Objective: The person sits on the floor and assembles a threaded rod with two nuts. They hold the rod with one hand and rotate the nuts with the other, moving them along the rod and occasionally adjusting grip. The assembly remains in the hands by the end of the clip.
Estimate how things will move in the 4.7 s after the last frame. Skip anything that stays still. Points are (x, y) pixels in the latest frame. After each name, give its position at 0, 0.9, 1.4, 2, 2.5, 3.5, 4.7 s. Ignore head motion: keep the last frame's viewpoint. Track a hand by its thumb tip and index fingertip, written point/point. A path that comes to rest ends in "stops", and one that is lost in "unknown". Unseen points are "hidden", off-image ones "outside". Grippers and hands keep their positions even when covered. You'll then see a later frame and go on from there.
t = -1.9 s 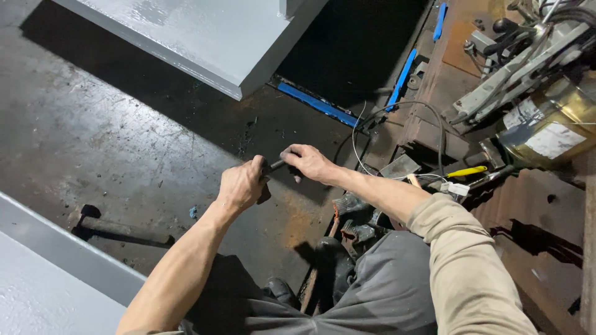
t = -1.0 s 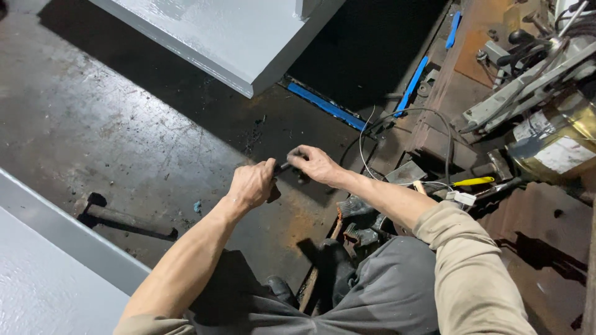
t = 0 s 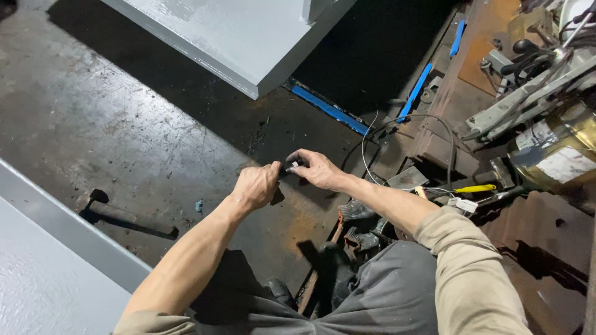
threaded rod assembly with nuts: (287, 168) (284, 179) (279, 172) (270, 160) (272, 163) (274, 157) (275, 157)
left hand: (275, 179)/(272, 173) (276, 184)/(272, 176) (286, 183)/(265, 150) (280, 174)/(274, 173) (276, 178)/(267, 176) stops
right hand: (291, 168)/(289, 162) (291, 185)/(294, 178) (291, 173)/(293, 183) (284, 159)/(289, 172) (284, 175)/(289, 167) (295, 164)/(297, 154) (301, 152)/(297, 152)

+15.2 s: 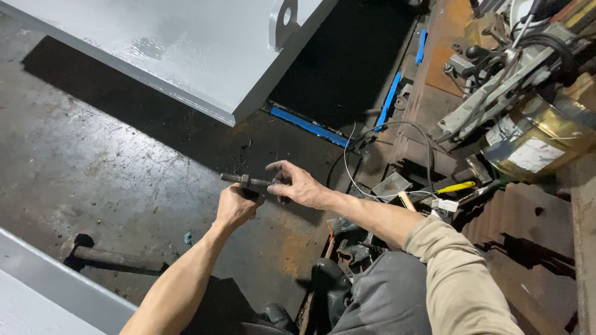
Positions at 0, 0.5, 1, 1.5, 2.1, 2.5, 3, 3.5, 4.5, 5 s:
threaded rod assembly with nuts: (253, 181) (252, 182) (252, 182) (253, 182) (254, 182) (254, 182) (258, 181) (258, 184) (267, 189) (268, 194)
left hand: (261, 197)/(255, 203) (262, 196)/(255, 203) (262, 196)/(255, 204) (260, 197)/(255, 201) (263, 196)/(254, 200) (262, 198)/(253, 202) (260, 200)/(252, 197) (257, 207)/(247, 189) (262, 215)/(248, 202) (260, 218)/(252, 204)
right hand: (271, 187)/(269, 169) (270, 185)/(268, 171) (271, 185)/(269, 171) (272, 184)/(270, 171) (272, 187)/(270, 170) (272, 185)/(270, 171) (270, 190)/(272, 175) (273, 194)/(274, 180) (278, 204)/(276, 195) (279, 209)/(280, 207)

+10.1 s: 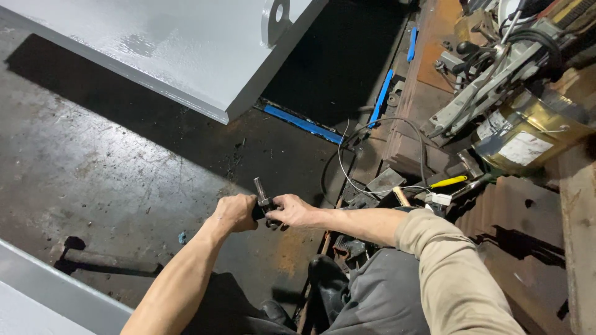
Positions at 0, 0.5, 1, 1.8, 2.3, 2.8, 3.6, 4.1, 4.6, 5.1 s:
right hand: (268, 215)/(270, 212) (267, 215)/(271, 211) (270, 211)/(270, 209) (268, 215)/(270, 198) (269, 217)/(269, 195) (268, 218)/(270, 195) (269, 218)/(270, 196) (268, 219)/(268, 199) (269, 217)/(271, 193) (270, 217)/(272, 192)

